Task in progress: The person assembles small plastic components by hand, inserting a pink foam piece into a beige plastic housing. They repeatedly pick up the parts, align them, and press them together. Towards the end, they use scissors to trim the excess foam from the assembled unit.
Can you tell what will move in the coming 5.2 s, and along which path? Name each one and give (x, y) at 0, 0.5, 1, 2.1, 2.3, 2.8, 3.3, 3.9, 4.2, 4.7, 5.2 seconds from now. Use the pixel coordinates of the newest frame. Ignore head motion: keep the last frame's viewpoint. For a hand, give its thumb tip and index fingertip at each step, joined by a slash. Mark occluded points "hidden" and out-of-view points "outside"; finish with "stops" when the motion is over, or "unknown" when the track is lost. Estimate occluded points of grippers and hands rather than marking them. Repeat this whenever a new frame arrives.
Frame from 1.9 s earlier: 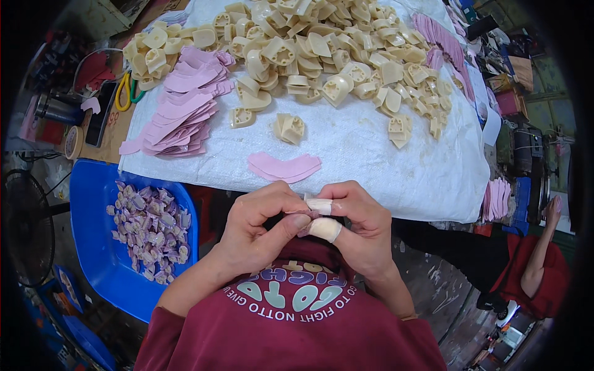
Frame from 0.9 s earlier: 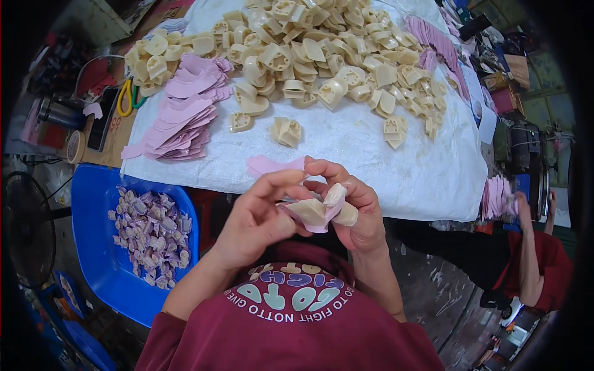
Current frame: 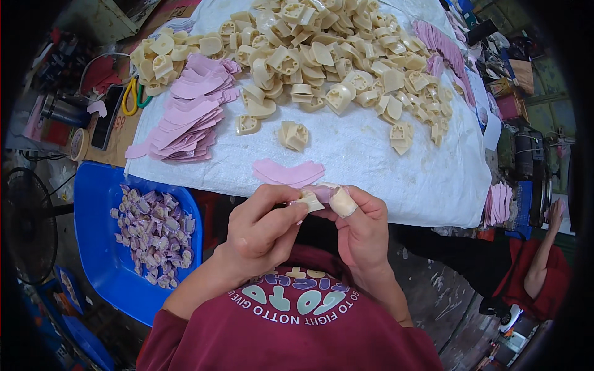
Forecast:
beige plastic piece with pink glitter covering: (315, 198) (312, 185) (306, 192) (302, 192) (294, 192) (309, 173) (285, 193) (288, 190) (287, 192) (293, 185) (299, 192)
left hand: (299, 213)/(304, 206) (302, 193)/(307, 184) (297, 192)/(298, 187) (305, 194)/(305, 191) (296, 197)/(296, 191) (280, 171)/(303, 162) (263, 166)/(285, 145) (279, 172)/(278, 138) (278, 167)/(281, 136) (289, 183)/(280, 137) (298, 211)/(308, 140)
right hand: (337, 194)/(321, 188) (316, 200)/(313, 186) (318, 208)/(318, 184) (318, 197)/(319, 188) (316, 193)/(317, 188) (325, 189)/(334, 181) (297, 200)/(286, 166) (294, 186)/(283, 164) (288, 204)/(287, 170) (294, 200)/(294, 166) (334, 173)/(315, 164)

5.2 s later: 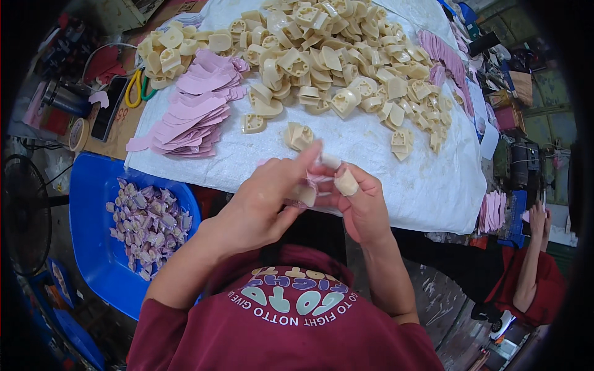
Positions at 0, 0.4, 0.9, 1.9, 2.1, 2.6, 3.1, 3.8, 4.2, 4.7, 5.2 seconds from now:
beige plastic piece with pink glitter covering: (303, 192) (305, 206) (306, 195) (305, 190) (300, 178) (310, 201) (311, 191) (306, 189) (305, 188) (304, 191) (311, 186)
left hand: (301, 211)/(316, 141) (292, 219)/(305, 188) (301, 204)/(299, 178) (299, 198)/(295, 178) (294, 184)/(298, 149) (306, 190)/(313, 176) (310, 201)/(310, 187) (306, 202)/(302, 193) (308, 202)/(304, 193) (310, 202)/(306, 196) (311, 198)/(308, 192)
right hand: (337, 175)/(319, 166) (321, 197)/(313, 192) (320, 183)/(312, 176) (316, 185)/(309, 171) (315, 188)/(303, 185) (320, 182)/(309, 207) (329, 193)/(324, 186) (323, 200)/(319, 192) (322, 189)/(321, 188) (323, 191)/(321, 195) (322, 185)/(317, 183)

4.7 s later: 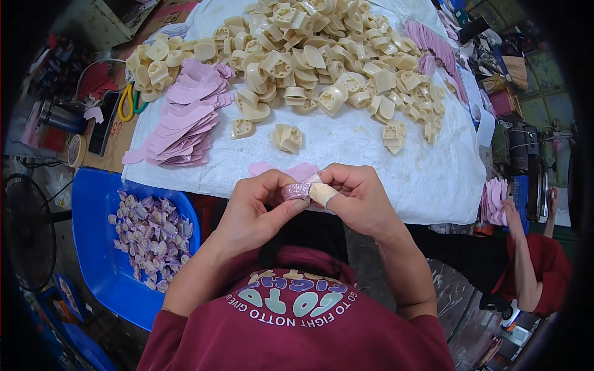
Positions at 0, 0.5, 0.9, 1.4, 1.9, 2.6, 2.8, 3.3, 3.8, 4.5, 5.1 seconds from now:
beige plastic piece with pink glitter covering: (297, 192) (305, 186) (350, 172) (361, 173) (354, 176) (354, 170) (351, 182) (345, 185) (347, 184) (348, 183) (355, 189)
scissors with yellow and green handles: (132, 96) (132, 96) (132, 96) (136, 85) (98, 147) (420, 168) (430, 147) (388, 147) (399, 134) (403, 145) (413, 148)
left hand: (302, 202)/(298, 197) (304, 198)/(301, 192) (141, 111)/(138, 106) (144, 100)/(133, 94) (94, 159)/(96, 146) (346, 189)/(353, 155) (346, 194)/(349, 172) (344, 197)/(349, 175) (344, 197)/(347, 176) (344, 198)/(347, 173) (343, 201)/(355, 180)
right hand: (315, 191)/(313, 195) (315, 185)/(309, 183) (362, 170)/(356, 170) (398, 175)/(405, 162) (348, 190)/(350, 166) (416, 176)/(406, 164) (424, 156)/(411, 145) (386, 163)/(374, 158) (398, 153)/(385, 152) (397, 167)/(384, 164) (414, 164)/(398, 161)

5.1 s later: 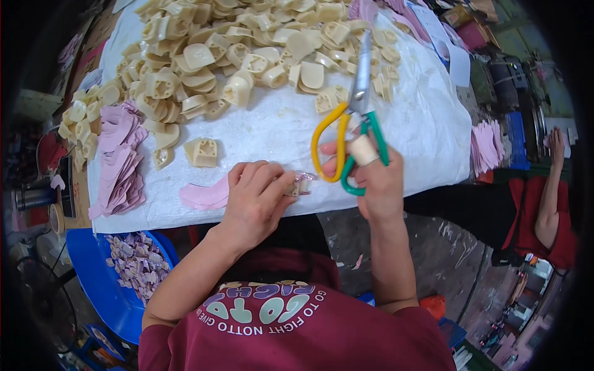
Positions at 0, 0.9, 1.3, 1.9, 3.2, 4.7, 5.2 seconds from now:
beige plastic piece with pink glitter covering: (297, 185) (290, 185) (291, 184) (293, 178) (284, 175) (266, 168) (249, 140)
scissors with yellow and green handles: (355, 119) (362, 124) (341, 129) (374, 156) (327, 145) (338, 157) (311, 160)
left hand: (289, 200)/(292, 176) (285, 202)/(286, 174) (286, 201)/(288, 174) (287, 189)/(291, 171) (286, 193)/(280, 159) (274, 188)/(255, 145) (244, 163)/(248, 123)
right hand: (358, 141)/(338, 141) (352, 150)/(334, 151) (336, 164)/(323, 160) (371, 180)/(348, 176) (327, 170)/(312, 158) (344, 189)/(365, 160) (308, 172)/(324, 134)

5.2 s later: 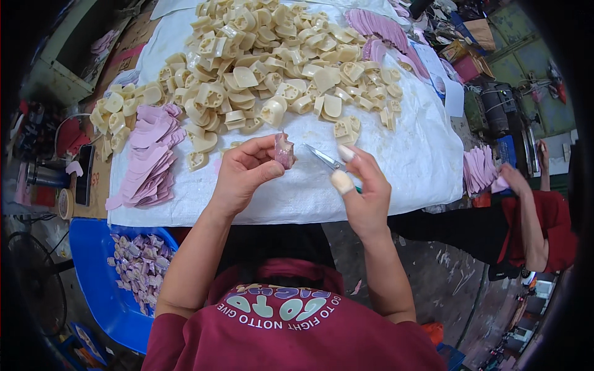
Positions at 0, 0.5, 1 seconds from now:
scissors with yellow and green handles: (338, 167) (338, 180) (338, 180)
left hand: (281, 168)/(282, 138) (267, 158)/(284, 158) (264, 147)/(278, 143)
right hand: (330, 181)/(343, 152) (299, 158)/(291, 142) (297, 156)/(295, 149)

